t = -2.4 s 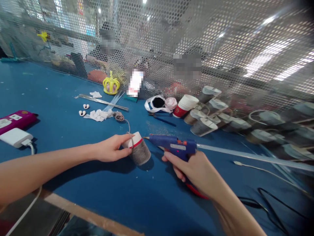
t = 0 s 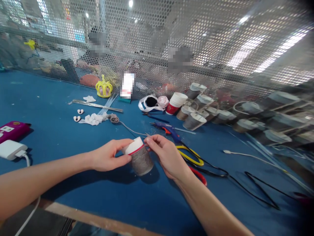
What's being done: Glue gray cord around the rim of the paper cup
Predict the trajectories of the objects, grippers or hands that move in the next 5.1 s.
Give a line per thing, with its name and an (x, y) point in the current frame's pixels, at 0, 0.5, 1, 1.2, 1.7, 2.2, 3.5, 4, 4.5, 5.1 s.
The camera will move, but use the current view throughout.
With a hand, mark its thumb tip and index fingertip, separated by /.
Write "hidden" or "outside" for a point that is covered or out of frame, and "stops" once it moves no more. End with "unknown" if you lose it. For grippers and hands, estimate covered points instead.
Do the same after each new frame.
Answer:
blue hot glue gun: (170, 130) (170, 130) (170, 130) (170, 130) (170, 130) (170, 130) (170, 130) (170, 130) (169, 130) (177, 134)
paper cup partly wrapped in gray cord: (140, 157) (140, 159) (141, 155) (139, 154) (138, 155) (135, 156) (141, 160) (141, 159) (140, 153) (138, 150)
gray cord: (132, 131) (131, 133) (132, 130) (131, 129) (130, 129) (127, 130) (133, 131) (123, 133) (124, 130) (124, 129)
left hand: (132, 157)/(139, 152) (131, 160)/(140, 154) (124, 127)/(124, 137) (128, 133)/(125, 142) (133, 141)/(131, 145) (137, 159)/(134, 158) (135, 162)/(132, 165) (135, 160)/(131, 164) (132, 155)/(129, 159) (132, 152)/(126, 155)
right hand: (146, 138)/(146, 143) (145, 140)/(144, 147) (149, 138)/(149, 144) (147, 141)/(147, 143) (146, 143)/(146, 145) (141, 146)/(142, 152) (126, 116)/(129, 117) (142, 113)/(142, 117) (170, 133)/(171, 131) (170, 146)/(166, 145)

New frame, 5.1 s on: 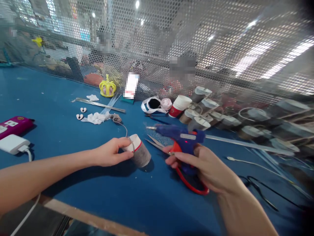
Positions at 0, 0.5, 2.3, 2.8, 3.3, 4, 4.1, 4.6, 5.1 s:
blue hot glue gun: (182, 138) (174, 157) (175, 156) (174, 159) (175, 155) (178, 152) (177, 151) (176, 150) (176, 155)
left hand: (134, 153)/(128, 156) (134, 151)/(132, 155) (134, 151)/(132, 154) (133, 152)/(130, 156) (133, 151)/(132, 155) stops
right hand: (172, 149)/(168, 148) (168, 166)/(163, 167) (170, 162)/(162, 164) (169, 160)/(163, 166) (169, 157)/(165, 164) (164, 159)/(179, 179) (164, 158)/(178, 176) (164, 158)/(178, 176) (167, 160)/(166, 167)

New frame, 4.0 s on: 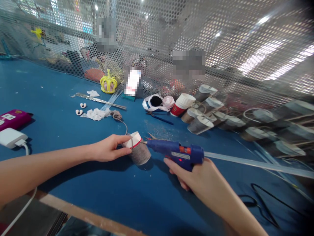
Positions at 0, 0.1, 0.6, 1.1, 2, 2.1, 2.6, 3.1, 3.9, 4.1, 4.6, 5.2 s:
blue hot glue gun: (180, 152) (179, 150) (178, 149) (178, 155) (177, 151) (177, 155) (178, 154) (176, 142) (174, 134) stops
paper cup partly wrapped in gray cord: (139, 149) (139, 149) (139, 149) (139, 149) (139, 149) (139, 149) (139, 149) (139, 149) (140, 147) (138, 153) (140, 153) (141, 156)
left hand: (132, 150)/(133, 152) (132, 150)/(133, 153) (132, 150)/(134, 152) (132, 150)/(133, 153) (132, 150)/(135, 151) (133, 150)/(134, 151) (133, 150)/(133, 152) (133, 150)/(135, 150) (133, 154)/(138, 154) (134, 154)/(140, 153) (133, 154)/(141, 147) (135, 154)/(143, 149)
right hand: (165, 158)/(179, 179) (165, 157)/(178, 176) (164, 157)/(179, 176) (167, 159)/(166, 167) (167, 155)/(169, 166) (168, 159)/(164, 162) (168, 160)/(166, 163) (164, 149)/(171, 163) (158, 122)/(156, 127) (128, 138)/(133, 149) (148, 127)/(144, 134) (153, 134)/(151, 140)

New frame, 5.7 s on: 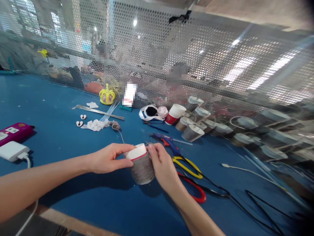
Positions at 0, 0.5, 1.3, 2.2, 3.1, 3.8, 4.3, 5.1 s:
blue hot glue gun: (168, 141) (168, 141) (168, 141) (168, 141) (165, 140) (176, 150) (167, 162) (166, 165)
paper cup partly wrapped in gray cord: (141, 165) (139, 161) (135, 162) (138, 164) (139, 157) (136, 154) stops
gray cord: (122, 138) (122, 138) (122, 139) (122, 139) (112, 139) stops
left hand: (134, 163)/(142, 157) (137, 171)/(137, 160) (137, 165)/(133, 165) (134, 166)/(135, 168) (132, 159)/(134, 161) (132, 157)/(130, 160) stops
right hand: (149, 145)/(148, 154) (148, 147)/(146, 151) (142, 149)/(141, 153) (143, 146)/(142, 148) (165, 140)/(167, 137) (162, 156)/(161, 153) (158, 167)/(161, 175) (157, 166)/(164, 173)

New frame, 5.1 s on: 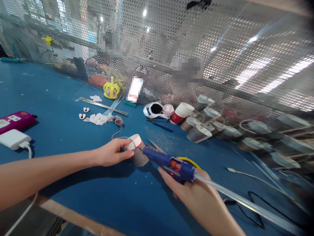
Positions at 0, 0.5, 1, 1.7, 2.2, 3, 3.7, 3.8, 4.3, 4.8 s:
blue hot glue gun: (172, 165) (173, 163) (174, 159) (176, 155) (176, 159) (173, 162) (174, 161) (175, 158) (174, 154) (174, 155)
right hand: (162, 166)/(169, 174) (164, 169)/(170, 179) (168, 175)/(163, 171) (167, 169)/(165, 175) (166, 166)/(171, 183) (170, 180)/(161, 171) (168, 174)/(163, 172) (167, 171)/(164, 172) (163, 159)/(167, 173) (164, 159)/(168, 172)

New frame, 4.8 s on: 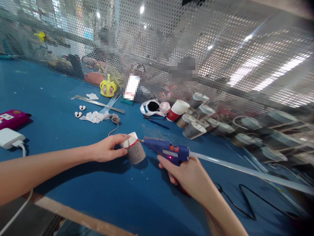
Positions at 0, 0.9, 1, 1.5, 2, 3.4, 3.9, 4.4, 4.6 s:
blue hot glue gun: (169, 151) (167, 155) (167, 155) (169, 147) (177, 127) hidden (170, 137) stops
paper cup partly wrapped in gray cord: (134, 149) (134, 149) (134, 149) (134, 149) (135, 148) (137, 154) (139, 157) stops
gray cord: (111, 131) (112, 131) (112, 132) (113, 131) (112, 131) (130, 132) stops
left hand: (129, 151)/(127, 154) (128, 150)/(127, 152) (128, 151)/(126, 153) (128, 150)/(127, 153) (129, 151)/(127, 154) (134, 153)/(137, 150) (133, 157)/(142, 151) (132, 160)/(144, 154) (132, 160)/(143, 154)
right hand: (159, 155)/(163, 167) (163, 171)/(156, 168) (161, 169)/(156, 169) (159, 154)/(163, 164) (175, 131)/(177, 140) (152, 135)/(151, 139) (150, 139)/(148, 142) (147, 142)/(147, 148) (148, 142)/(146, 150)

